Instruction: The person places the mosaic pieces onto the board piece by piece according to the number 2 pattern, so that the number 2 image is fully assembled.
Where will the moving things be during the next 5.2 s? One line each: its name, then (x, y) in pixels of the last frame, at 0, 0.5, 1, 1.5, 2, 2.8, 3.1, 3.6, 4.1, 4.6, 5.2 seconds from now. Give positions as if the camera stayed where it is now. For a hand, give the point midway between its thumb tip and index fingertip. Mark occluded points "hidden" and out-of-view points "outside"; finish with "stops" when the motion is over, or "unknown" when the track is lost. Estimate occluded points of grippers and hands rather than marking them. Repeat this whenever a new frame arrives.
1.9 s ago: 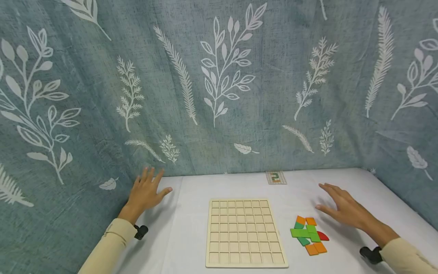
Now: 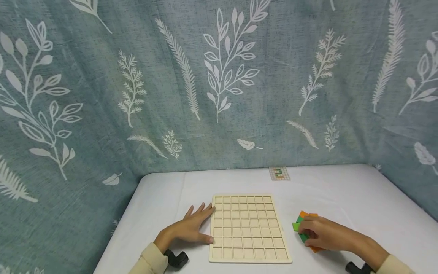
dark green quarter-circle tile: (304, 237) (303, 238) (292, 225) (278, 213) (267, 202) (253, 204) (251, 206) stops
right hand: (303, 237) (303, 237) (291, 223) (279, 211) (270, 200) (256, 202) stops

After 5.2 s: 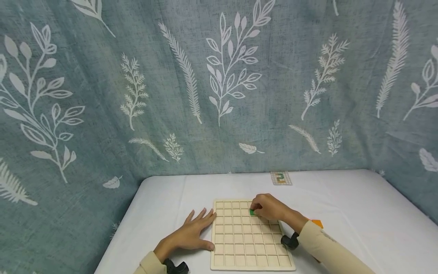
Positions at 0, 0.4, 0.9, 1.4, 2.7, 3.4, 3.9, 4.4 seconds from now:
right hand: (256, 209) (259, 208) (279, 209) (304, 216) (300, 232) (300, 231) (299, 232) (296, 227)

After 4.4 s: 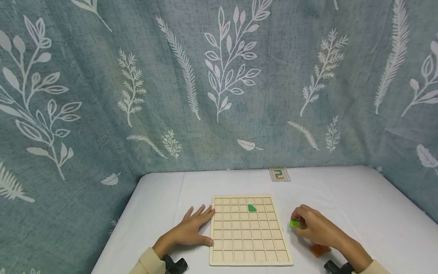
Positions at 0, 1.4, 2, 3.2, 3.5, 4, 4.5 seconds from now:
light green square tile: (295, 224) (254, 205) (247, 206) (243, 208) stops
right hand: (294, 223) (257, 204) (248, 204) (245, 205) stops

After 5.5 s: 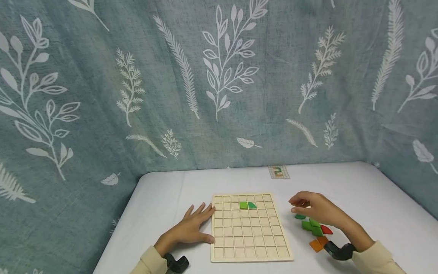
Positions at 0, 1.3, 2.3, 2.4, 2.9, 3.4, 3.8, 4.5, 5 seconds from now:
orange square tile: hidden (314, 215) (315, 214) (316, 213) (315, 211) (305, 207) (295, 205) (279, 201) (263, 199)
right hand: (292, 204) (316, 213) (317, 213) (317, 212) (314, 210) (305, 207) (297, 204) (281, 201) (266, 199)

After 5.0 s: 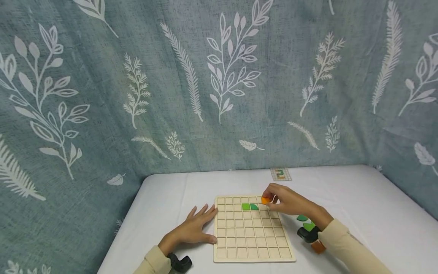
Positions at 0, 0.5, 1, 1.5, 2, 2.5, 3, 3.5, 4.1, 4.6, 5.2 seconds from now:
orange square tile: (266, 200) (251, 198) (239, 201) (236, 205) stops
right hand: (269, 200) (254, 197) (243, 200) (239, 204) (241, 205) (241, 206) (240, 206) (245, 201) (276, 204) (308, 214) (318, 222)

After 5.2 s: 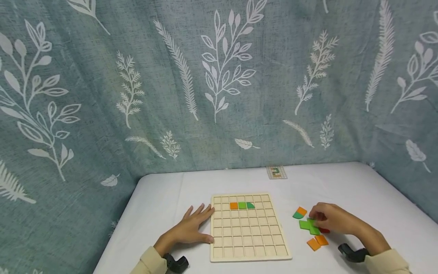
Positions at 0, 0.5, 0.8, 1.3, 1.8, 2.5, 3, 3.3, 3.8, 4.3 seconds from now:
light green square tile: (312, 223) (312, 222) (312, 221) (312, 221) (311, 220) (312, 220) (310, 216) (298, 214) (276, 207) (260, 208)
right hand: (313, 219) (313, 219) (313, 218) (312, 219) (312, 218) (312, 218) (310, 216) (298, 212) (278, 206) (263, 207)

